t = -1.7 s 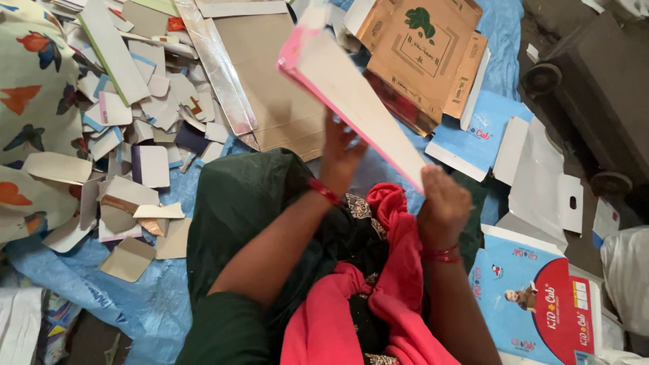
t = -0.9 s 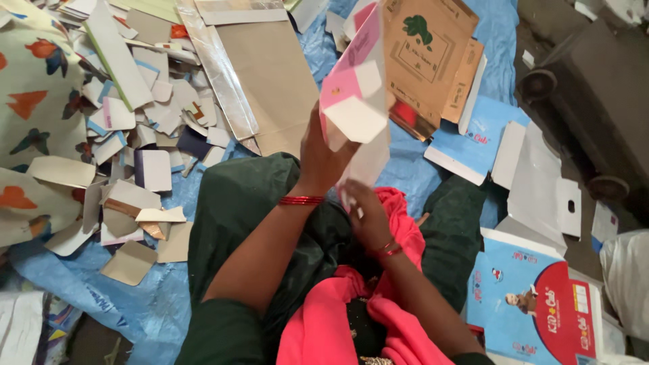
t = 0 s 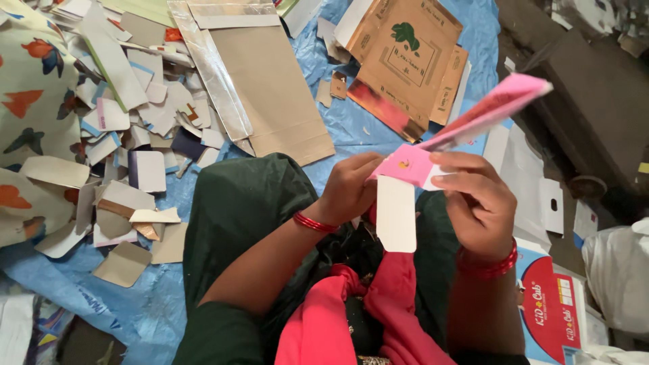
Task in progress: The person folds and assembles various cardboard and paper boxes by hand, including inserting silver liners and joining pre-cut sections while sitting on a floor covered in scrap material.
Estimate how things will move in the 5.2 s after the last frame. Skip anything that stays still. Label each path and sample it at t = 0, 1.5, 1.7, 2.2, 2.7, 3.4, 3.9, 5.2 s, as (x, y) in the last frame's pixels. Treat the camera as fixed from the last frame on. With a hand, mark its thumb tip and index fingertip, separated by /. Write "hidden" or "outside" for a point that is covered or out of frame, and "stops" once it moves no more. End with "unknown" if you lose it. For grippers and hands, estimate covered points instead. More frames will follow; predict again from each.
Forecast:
pink and yellow printed box: (456, 132) (481, 149) (469, 164) (474, 246) (446, 141) (464, 169) (351, 121) (317, 124)
small pink and white flap: hidden hidden hidden hidden (568, 181) (168, 149) stops
left hand: (385, 175)/(393, 163) (425, 185)/(430, 163) (428, 203)/(439, 186) (422, 206)/(432, 202) (368, 152)/(381, 146) (414, 211)/(416, 208) (388, 196)/(382, 177) (396, 184)/(370, 180)
right hand: (450, 192)/(436, 178) (447, 170)/(444, 160) (467, 191)/(466, 193) (451, 206)/(451, 201) (536, 174)/(564, 162) (569, 145)/(564, 123) (437, 176)/(443, 173) (432, 198)/(449, 196)

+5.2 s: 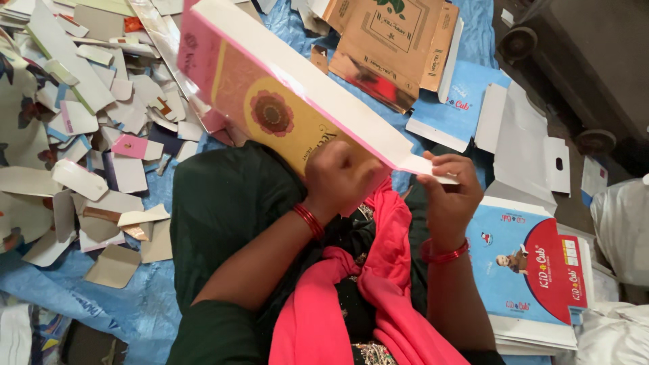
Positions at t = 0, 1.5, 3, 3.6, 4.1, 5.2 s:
pink and yellow printed box: (289, 106) (297, 103) (310, 123) (315, 193) (415, 119) (414, 115)
left hand: (379, 161)/(352, 160) (403, 193)/(393, 190) (372, 192)/(388, 155) (313, 136)/(317, 108) (304, 149)/(306, 102) (311, 113)/(306, 100)
right hand: (415, 173)/(433, 170) (390, 195)/(404, 198) (397, 198)/(394, 196) (383, 250)/(392, 189) (458, 175)/(465, 172) (448, 191)/(439, 173)

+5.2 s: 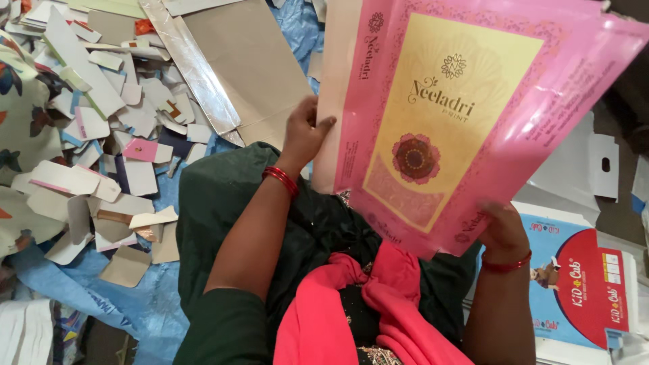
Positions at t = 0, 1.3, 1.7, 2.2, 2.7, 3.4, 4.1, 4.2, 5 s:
pink and yellow printed box: (446, 117) (488, 88) (453, 118) (477, 105) (471, 121) (537, 112) (364, 225) (362, 224) (345, 227)
left hand: (333, 116)/(329, 101) (335, 125)/(338, 113) (344, 144)/(345, 127) (341, 141)/(344, 130) (355, 144)/(356, 135) (302, 112)/(294, 99) (324, 223)/(319, 191) (320, 222)/(313, 198) (218, 211)/(200, 178)
right hand: (483, 200)/(474, 179) (488, 187)/(499, 173) (444, 200)/(452, 183) (452, 193)/(464, 177) (451, 197)/(458, 182) (519, 205)/(527, 193) (392, 236)/(384, 225) stops

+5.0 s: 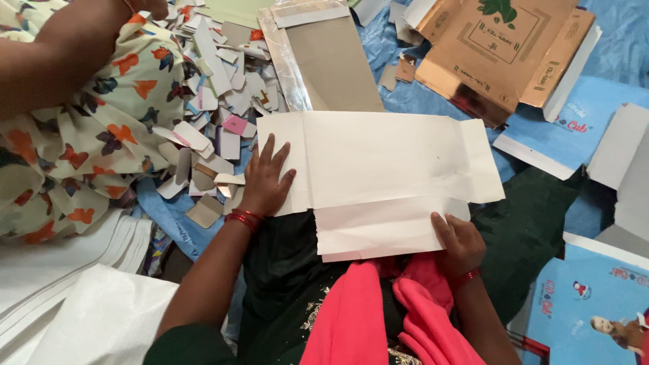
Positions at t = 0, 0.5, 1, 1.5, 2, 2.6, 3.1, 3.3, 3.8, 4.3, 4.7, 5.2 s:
pink and yellow printed box: (380, 177) (410, 178) (560, 32) (518, 37) (503, 74) (503, 38) (493, 22) stops
left hand: (295, 172)/(288, 144) (276, 151)/(276, 136) (347, 120)/(347, 109) (373, 139)/(379, 121) (380, 147)/(387, 134) (379, 150)/(386, 132) (378, 148)/(385, 131) (377, 149)/(383, 133) (416, 193)/(416, 174) (431, 255)/(454, 243) (440, 235)/(468, 222) (437, 233)/(441, 236)
right hand: (444, 228)/(435, 212) (478, 211)/(476, 193) outside (588, 32)/(625, 9) (542, 81)/(576, 61) (473, 97)/(482, 62) (482, 93)/(496, 64) (492, 168)/(504, 140) (508, 219)/(540, 196) (474, 218)/(488, 215) (478, 194)/(485, 197) (486, 197)/(491, 199)

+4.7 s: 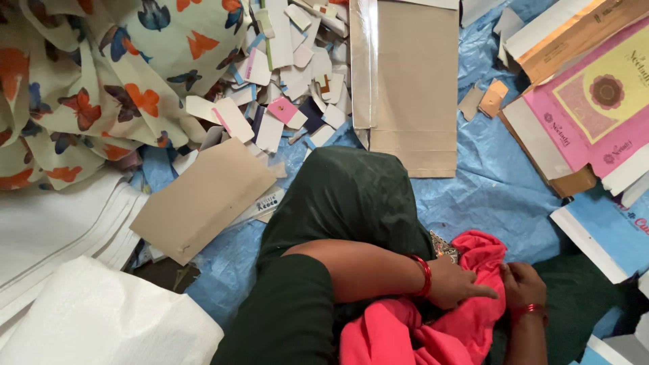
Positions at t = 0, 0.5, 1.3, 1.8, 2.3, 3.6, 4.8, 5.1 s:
silver foil-lined cardboard box: (406, 81) (406, 81) (406, 81) (414, 94) (457, 91) (625, 128) outside outside
left hand: (458, 302)/(489, 298) (456, 300)/(457, 301) (463, 228)/(471, 211) (380, 103)/(351, 81) (441, 121)/(447, 114) (516, 268)/(551, 243) (522, 271)/(525, 267) (534, 270)/(530, 256)
right hand: (502, 263)/(506, 266) (509, 268)/(511, 270) (510, 270)/(516, 272) (508, 269)/(511, 270) (506, 271)/(510, 270) (610, 256)/(646, 230) outside outside

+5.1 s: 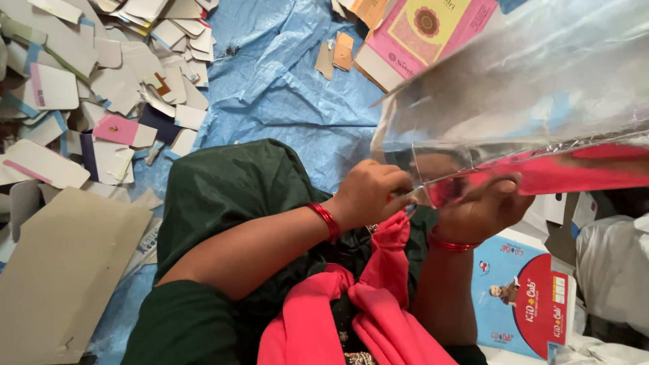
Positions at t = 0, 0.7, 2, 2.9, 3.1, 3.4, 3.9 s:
silver foil-lined cardboard box: (527, 117) (352, 78) (292, 100) (289, 104) (278, 93) (328, 101) (414, 19)
small silver flap: hidden hidden hidden (496, 177) (146, 99) (59, 150) (59, 150)
left hand: (414, 201)/(407, 190) (393, 169)/(389, 170) (377, 187)/(373, 186) (379, 174)/(372, 172) (378, 174)/(370, 171) (383, 136)/(381, 132) (185, 70)/(232, 80)
right hand: (517, 180)/(500, 175) (396, 172)/(402, 168) (377, 190)/(384, 195) (471, 198)/(490, 187) (387, 259)/(411, 186) (536, 237)/(566, 198) (422, 188)/(470, 165)

